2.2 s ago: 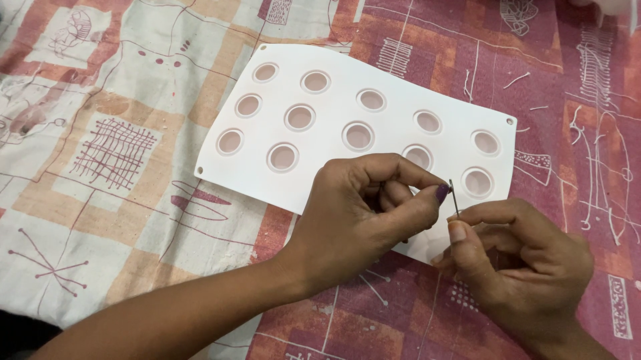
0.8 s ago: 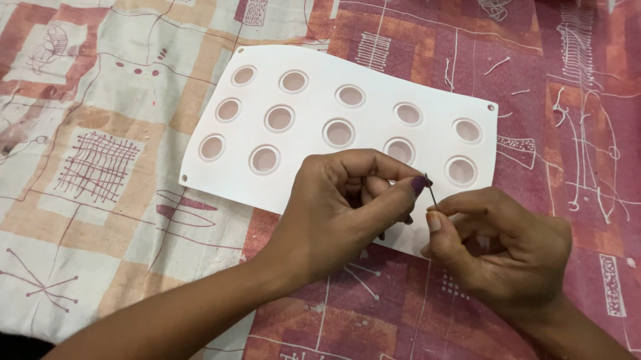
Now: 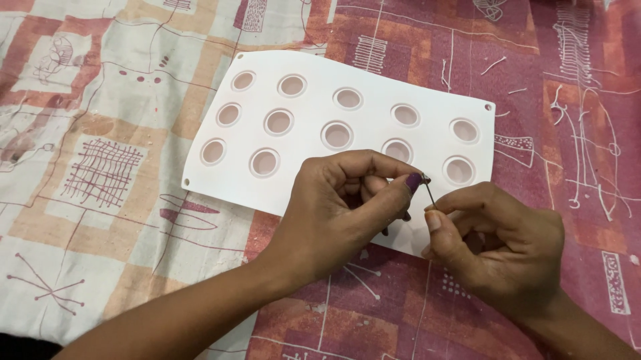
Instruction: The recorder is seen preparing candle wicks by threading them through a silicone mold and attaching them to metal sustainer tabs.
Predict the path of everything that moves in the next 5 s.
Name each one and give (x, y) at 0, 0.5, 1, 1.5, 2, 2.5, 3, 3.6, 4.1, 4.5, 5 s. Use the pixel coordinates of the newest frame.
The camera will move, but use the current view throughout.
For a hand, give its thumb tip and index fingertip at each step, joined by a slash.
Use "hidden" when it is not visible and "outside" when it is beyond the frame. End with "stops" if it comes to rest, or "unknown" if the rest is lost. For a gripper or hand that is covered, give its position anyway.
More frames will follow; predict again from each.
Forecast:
white silicone mold: (338, 146) (338, 146) (338, 146) (338, 146) (338, 146) (338, 146) (333, 147) (300, 134) (301, 134) (305, 140) (304, 146)
long metal needle: (433, 200) (441, 203) (441, 205) (440, 201) (511, 147) (628, 195) outside (448, 177) (445, 175) (448, 186) (464, 171)
short white wick: (425, 179) (431, 178) (445, 183) (439, 182) (477, 130) (558, 153) (580, 268) hidden hidden hidden (526, 182)
left hand: (408, 187)/(415, 180) (405, 194)/(422, 159) (416, 213)/(422, 184) (409, 204)/(412, 188) (420, 209)/(410, 155) (505, 262)/(463, 168) (453, 175)/(447, 138) (372, 161)/(395, 123) (384, 174)/(403, 133) (384, 180)/(412, 144) (395, 174)/(413, 137)
right hand: (435, 217)/(437, 213) (439, 222)/(448, 213) (438, 218)/(452, 211) (437, 215)/(450, 207) (516, 165)/(510, 158) (630, 218)/(607, 187) outside (464, 202)/(460, 183) (459, 201)/(467, 186) (468, 223)/(483, 210) (441, 198)/(453, 148)

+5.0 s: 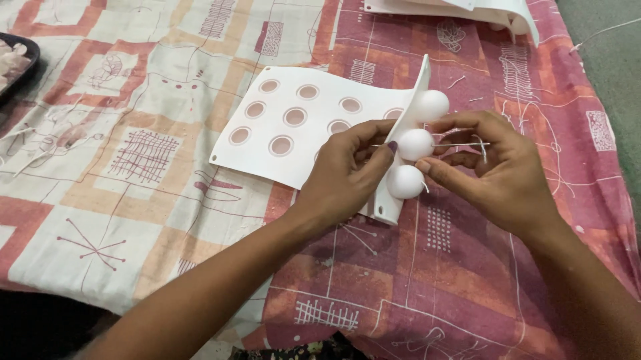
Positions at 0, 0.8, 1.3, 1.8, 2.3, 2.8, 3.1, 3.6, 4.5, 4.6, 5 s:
white silicone mold: (320, 137) (329, 145) (344, 150) (345, 156) (350, 155) (346, 157) (347, 156) (348, 158) (334, 152) stops
long metal needle: (441, 145) (421, 154) (397, 148) (388, 143) (394, 145) (390, 143) (390, 142) (370, 115) (410, 90) (428, 94) (529, 94)
short white wick: (483, 149) (478, 155) (451, 149) (456, 165) (459, 161) (452, 154) (452, 151) (410, 164) (428, 170) hidden hidden
left hand: (392, 147)/(403, 125) (399, 156)/(400, 138) (366, 146)/(363, 136) (348, 138)/(349, 128) (346, 141)/(349, 132) (348, 142)/(350, 133) (346, 140)/(347, 131) (328, 117)/(329, 109) (369, 104)/(362, 90) (401, 106)/(398, 92) (504, 96)/(491, 83)
right hand: (426, 167)/(432, 131) (422, 177)/(423, 141) (433, 183)/(435, 146) (432, 184)/(434, 147) (456, 178)/(455, 149) (455, 166)/(451, 156) (459, 165)/(451, 160) (461, 171)/(456, 165) (501, 120)/(510, 116) (500, 118)/(514, 106) (552, 97)/(551, 94)

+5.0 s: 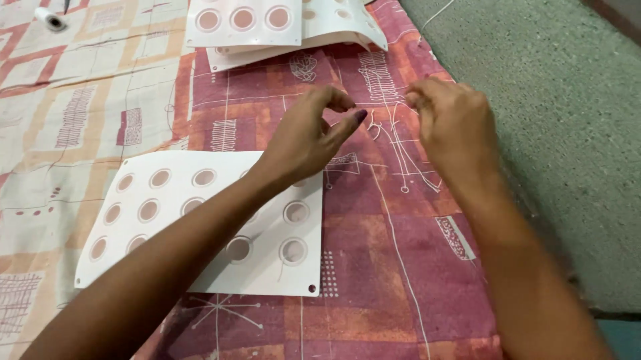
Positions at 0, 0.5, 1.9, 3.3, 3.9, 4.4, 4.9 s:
long metal needle: (386, 103) (445, 83) (351, 140) (297, 230) (289, 217) (315, 175) (312, 178)
short white wick: hidden (375, 135) (339, 133) (290, 242) (273, 212) (299, 159) (290, 165)
left hand: (357, 116)/(345, 105) (374, 110)/(366, 101) (353, 153)/(346, 139) (278, 256)/(289, 244) (258, 217)/(277, 210) (283, 168)/(300, 165) (276, 176)/(291, 170)
right hand: (405, 100)/(405, 97) (452, 94)/(441, 91) (365, 145)/(357, 154) (312, 222)/(307, 222) (302, 228)/(299, 213) (323, 195)/(324, 179) (317, 201)/(321, 185)

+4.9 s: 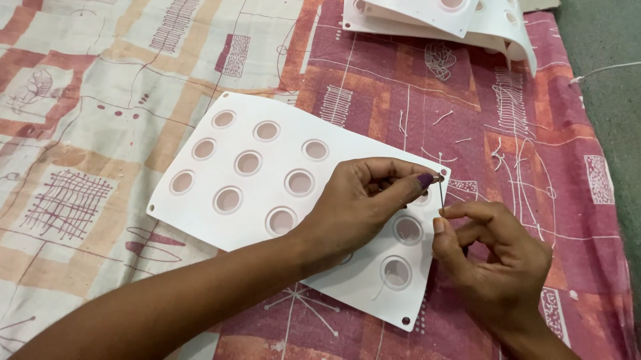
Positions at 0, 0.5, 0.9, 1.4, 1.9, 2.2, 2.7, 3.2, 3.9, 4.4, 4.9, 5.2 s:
right hand: (439, 224)/(450, 210) (439, 227)/(449, 211) (439, 227)/(450, 212) (438, 228)/(449, 213) (437, 229)/(447, 214) (436, 228)/(446, 214) (436, 229)/(445, 215) (430, 229)/(442, 214) (429, 227)/(440, 214) (424, 221)/(435, 211) stops

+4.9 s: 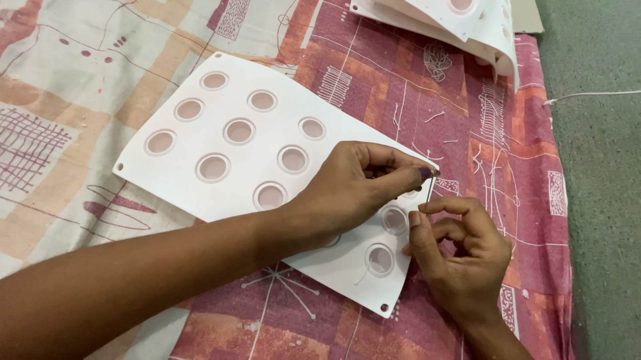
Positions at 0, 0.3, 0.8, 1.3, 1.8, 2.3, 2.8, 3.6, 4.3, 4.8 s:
long metal needle: (430, 193) (430, 194) (430, 196) (431, 195) (431, 197) (431, 201) (436, 200) (435, 201) (437, 201) (438, 206)
short white wick: (435, 173) (436, 173) (437, 176) (438, 176) (437, 177) (440, 181) (442, 181) (441, 183) (443, 185) (447, 189)
left hand: (422, 174)/(431, 177) (423, 174)/(431, 177) (426, 178)/(433, 182) (426, 179)/(431, 182) (428, 180)/(430, 184) (427, 183)/(432, 185) (430, 186)/(433, 189) (427, 185)/(432, 188) (429, 187)/(434, 189) (432, 192)/(437, 191)
right hand: (415, 219)/(426, 210) (416, 219)/(427, 210) (416, 222)/(426, 211) (420, 222)/(427, 209) (415, 222)/(425, 212) (416, 224)/(427, 215) (419, 225)/(428, 220) (422, 224)/(429, 222) (427, 226)/(433, 229) (430, 232)/(435, 236)

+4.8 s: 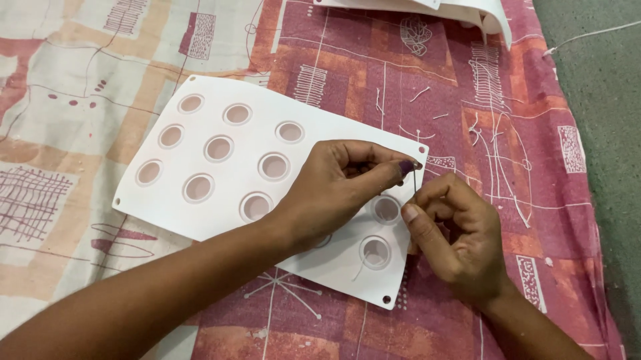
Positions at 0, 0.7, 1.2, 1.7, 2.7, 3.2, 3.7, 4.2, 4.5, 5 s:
long metal needle: (415, 183) (416, 184) (416, 188) (420, 181) (432, 185) (429, 196) (465, 173) (488, 166) (489, 165) (524, 157)
short white wick: (417, 165) (418, 163) (416, 168) (411, 159) (421, 163) (420, 167) (429, 165) (431, 161) (429, 165) (463, 162)
left hand: (399, 171)/(410, 169) (401, 170)/(416, 156) (403, 175)/(406, 167) (390, 163)/(395, 158) (403, 176)/(417, 161) (412, 181)/(423, 153) (401, 165)/(412, 157) (400, 165)/(410, 154) (401, 170)/(411, 163) (419, 208)/(395, 163)
right hand: (412, 211)/(417, 214) (410, 213)/(417, 214) (408, 209)/(419, 210) (414, 207)/(421, 208) (444, 200)/(438, 200) (446, 205)/(440, 209) (457, 174)/(454, 168) (481, 169)/(475, 170) (491, 168)/(484, 170) (535, 154)/(527, 161)

